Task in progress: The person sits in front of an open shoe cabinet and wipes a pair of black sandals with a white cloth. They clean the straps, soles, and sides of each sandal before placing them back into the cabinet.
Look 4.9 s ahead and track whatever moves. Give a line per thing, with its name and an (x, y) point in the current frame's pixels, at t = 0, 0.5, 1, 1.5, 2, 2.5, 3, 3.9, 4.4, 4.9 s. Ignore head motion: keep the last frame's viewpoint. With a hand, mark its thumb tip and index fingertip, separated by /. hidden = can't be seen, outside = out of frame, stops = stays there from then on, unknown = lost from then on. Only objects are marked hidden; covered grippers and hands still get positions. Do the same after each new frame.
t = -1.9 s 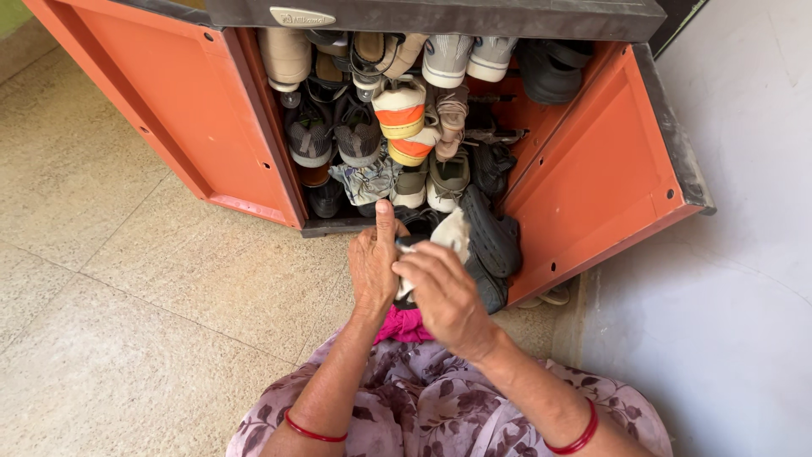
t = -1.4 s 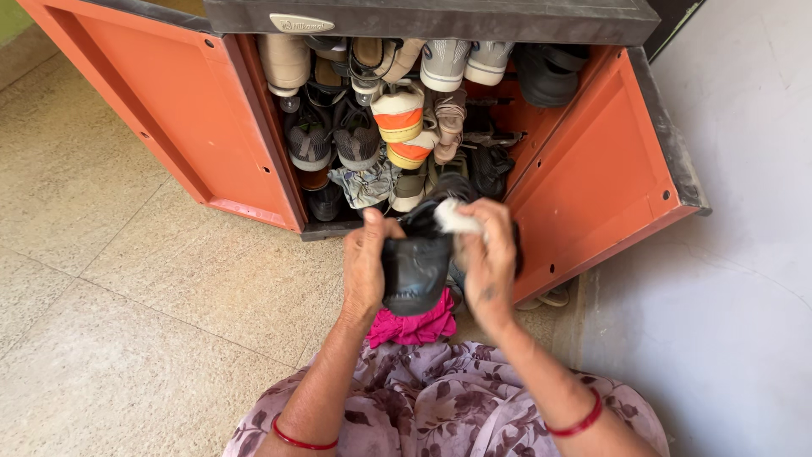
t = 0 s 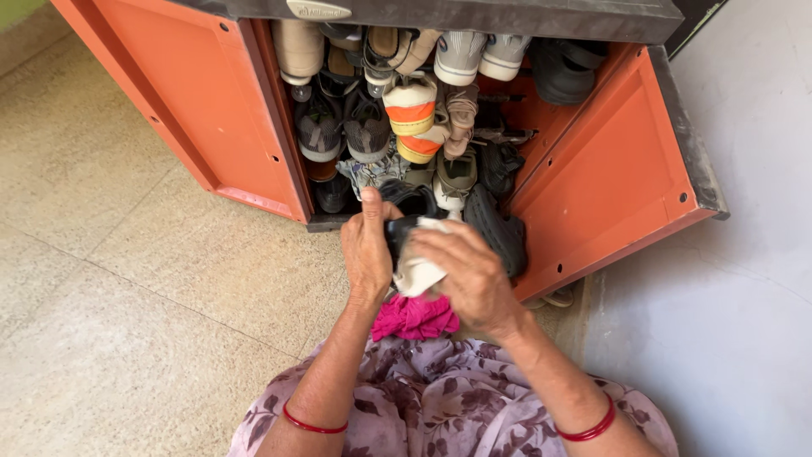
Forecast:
black strapped sandal: (406, 226) (407, 215) (422, 215) (442, 197) (426, 207) (454, 222) (461, 222) (457, 243) (460, 237) (449, 209)
white cloth: (420, 260) (409, 254) (477, 197) (480, 204) (488, 214) (447, 208) (449, 214) (478, 185) (458, 208) (442, 221)
left hand: (360, 195)/(401, 230) (370, 195)/(404, 218) (419, 220)/(419, 245) (482, 276)/(447, 269) (426, 249)/(378, 158) (440, 270)/(419, 182) (442, 274)/(440, 212) (445, 290)/(427, 192) (444, 279)/(422, 187) (441, 262)/(400, 174)
right hand: (423, 265)/(411, 251) (404, 256)/(395, 236) (486, 201)/(487, 177) (473, 199)/(482, 191) (492, 219)/(485, 205) (440, 228)/(424, 209) (432, 237)/(401, 230) (503, 187)/(477, 167) (481, 214)/(449, 206) (461, 227)/(434, 213)

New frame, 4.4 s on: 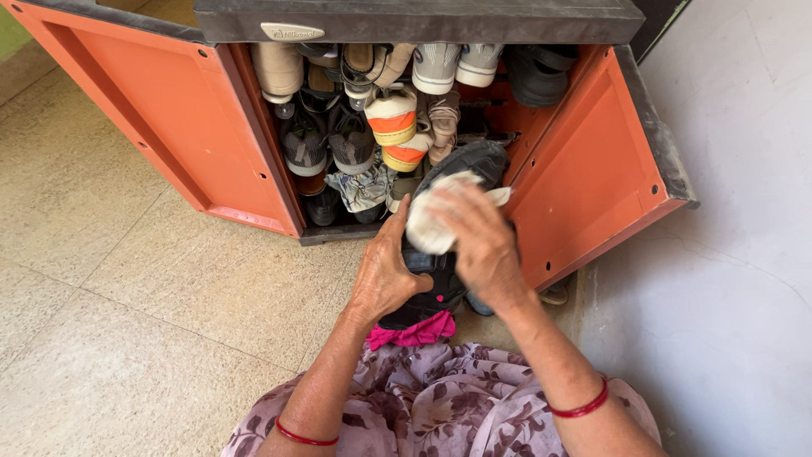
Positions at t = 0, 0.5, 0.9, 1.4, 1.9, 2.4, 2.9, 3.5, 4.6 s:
black strapped sandal: (443, 241) (431, 214) (425, 207) (444, 240) (435, 230) (435, 225) (435, 225) (447, 232) (427, 213)
white cloth: (439, 213) (424, 227) (421, 221) (488, 171) (451, 194) (474, 182) (474, 177) (487, 165) (464, 190)
left hand: (430, 283)/(402, 195) (426, 267)/(381, 183) (425, 262)/(378, 182) (431, 287)/(408, 200) (422, 275)/(398, 190) (425, 272)/(398, 192) (426, 273)/(397, 192) (435, 280)/(408, 196) (416, 263)/(384, 182)
right hand: (461, 217)/(430, 211) (442, 232)/(415, 219) (419, 235)/(405, 226) (510, 187)/(485, 155) (469, 203)/(445, 183) (486, 199)/(483, 163) (475, 192)/(474, 164) (488, 182)/(485, 153) (472, 207)/(465, 180)

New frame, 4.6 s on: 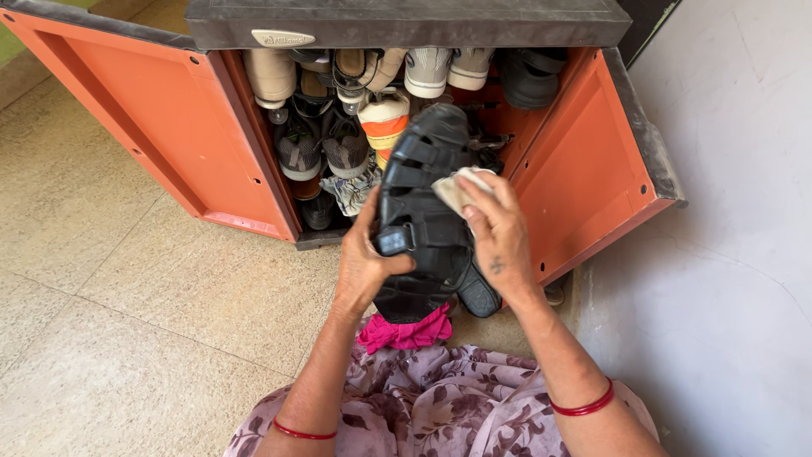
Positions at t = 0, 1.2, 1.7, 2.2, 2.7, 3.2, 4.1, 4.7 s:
black strapped sandal: (422, 213) (412, 242) (419, 271) (370, 212) (408, 249) (408, 237) (433, 255) (415, 241)
white cloth: (459, 190) (401, 235) (455, 184) (414, 263) (416, 190) (458, 203) (453, 203) (457, 194)
left hand: (413, 264)/(380, 184) (397, 239)/(397, 200) (424, 251)/(422, 213) (345, 209)/(345, 184) (392, 232)/(392, 200) (400, 241)/(393, 204) (409, 247)/(422, 215) (407, 234)/(401, 199)
right hand: (467, 208)/(460, 181) (409, 270)/(407, 231) (475, 180)/(470, 158) (425, 242)/(412, 225) (418, 230)/(415, 194) (482, 205)/(473, 194) (434, 208)/(459, 185) (463, 193)/(468, 164)

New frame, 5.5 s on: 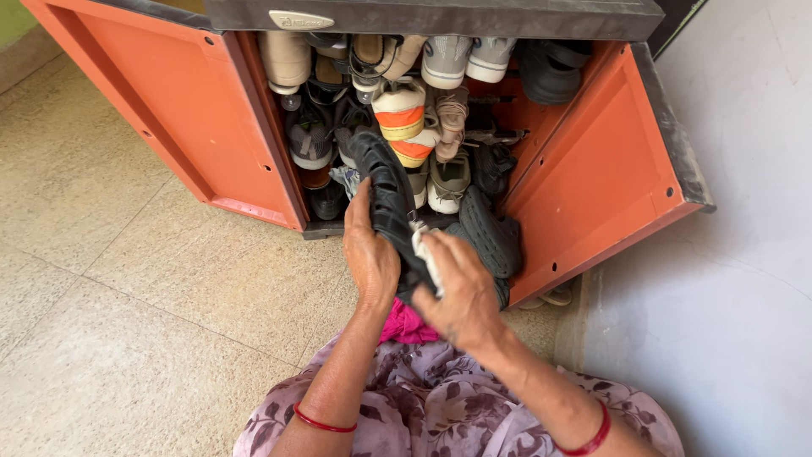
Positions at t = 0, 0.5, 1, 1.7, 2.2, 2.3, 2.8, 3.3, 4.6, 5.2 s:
black strapped sandal: (391, 216) (437, 275) (422, 253) (424, 252) (423, 258) (423, 255) (405, 225) (402, 225) (403, 223) (409, 216)
white cloth: (426, 254) (472, 243) (513, 180) (481, 182) (456, 193) (474, 195) (445, 201) (443, 204) (433, 209) (445, 203)
left hand: (384, 223)/(364, 178) (438, 256)/(444, 219) (413, 213)/(400, 211) (397, 207)/(389, 199) (404, 208)/(397, 204) (396, 203)/(389, 198) (350, 198)/(365, 190) (341, 209)/(353, 206) (369, 219)/(379, 218) (371, 222)/(378, 222)
right hand: (420, 279)/(427, 236) (468, 264)/(458, 241) (523, 175)/(523, 165) (494, 190)/(496, 168) (473, 210)/(459, 185) (485, 208)/(478, 187) (445, 235)/(456, 184) (466, 218)/(453, 182) (426, 224)/(433, 198) (466, 230)/(451, 200)

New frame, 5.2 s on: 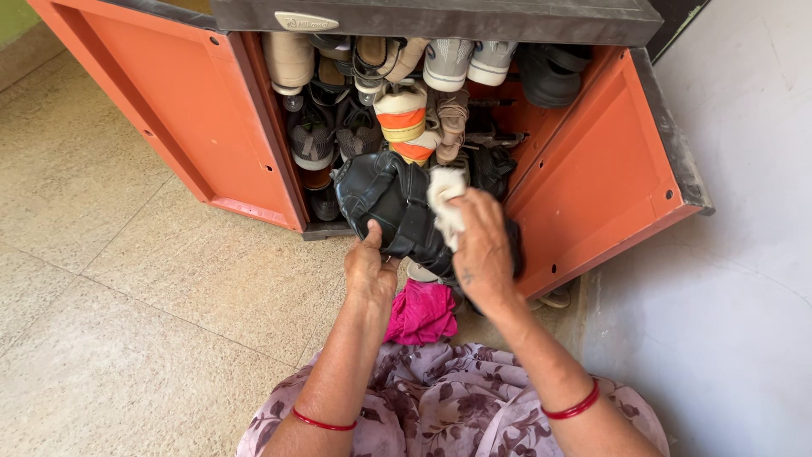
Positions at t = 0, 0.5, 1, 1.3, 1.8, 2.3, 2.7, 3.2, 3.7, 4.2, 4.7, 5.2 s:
black strapped sandal: (409, 216) (410, 214) (422, 211) (402, 209) (404, 210) (410, 217) (417, 208) (421, 239) (439, 227) (447, 226) (437, 216) (435, 190)
white cloth: (445, 203) (471, 200) (403, 222) (437, 213) (458, 212) (455, 221) (470, 212) (456, 224) (423, 234) (441, 232) (505, 208) (470, 279)
left hand: (371, 221)/(378, 221) (365, 220)/(367, 217) (371, 228)/(380, 225) (361, 218)/(362, 213) (358, 219)/(359, 215) (365, 219)/(367, 216) (376, 206)/(357, 204) (416, 238)/(397, 236) (398, 244)/(404, 243) (401, 240)/(401, 241) (399, 230)/(406, 231) (411, 208)/(420, 205)
right hand: (466, 230)/(451, 200) (487, 236)/(475, 202) (432, 240)/(414, 227) (452, 249)/(441, 224) (453, 252)/(466, 198) (442, 291)/(460, 195) (448, 270)/(482, 193) (464, 283)/(462, 208) (442, 257)/(414, 230) (438, 264)/(409, 240) (503, 231)/(510, 194) (461, 264)/(453, 249)

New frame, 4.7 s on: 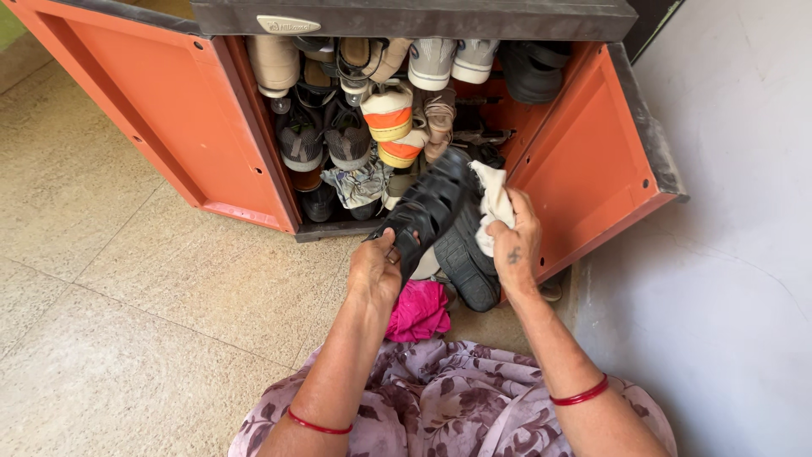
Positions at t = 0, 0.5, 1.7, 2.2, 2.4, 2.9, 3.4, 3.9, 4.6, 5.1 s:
black strapped sandal: (425, 213) (427, 188) (475, 149) (484, 112) (487, 101) (493, 84) (497, 103) stops
white cloth: (492, 204) (460, 275) (483, 234) (490, 184) (488, 169) (496, 143) (483, 197) (457, 281) (454, 294) (423, 272)
bright pink cloth: (416, 311) (416, 311) (416, 311) (416, 311) (416, 311) (416, 311) (416, 311) (416, 311) (368, 295) (339, 285)
dark grey clog: (467, 273) (467, 273) (467, 273) (467, 273) (467, 273) (467, 273) (467, 273) (467, 273) (436, 253) (425, 235)
left hand: (389, 229)/(396, 230) (401, 207)/(409, 203) (455, 204)/(451, 203) (465, 158)/(462, 156) (469, 142)/(465, 142) (469, 131)/(465, 109) (449, 183)/(448, 170) (428, 270)/(419, 263) (428, 264)/(419, 268) (397, 274)/(391, 267)
right hand: (490, 226)/(497, 190) (450, 260)/(443, 246) (474, 202)/(471, 205) (485, 160)/(490, 164) (488, 147)/(491, 149) (493, 136)/(500, 123) (485, 183)/(491, 175) (460, 276)/(467, 273) (460, 278)/(456, 276) (423, 270)/(419, 253)

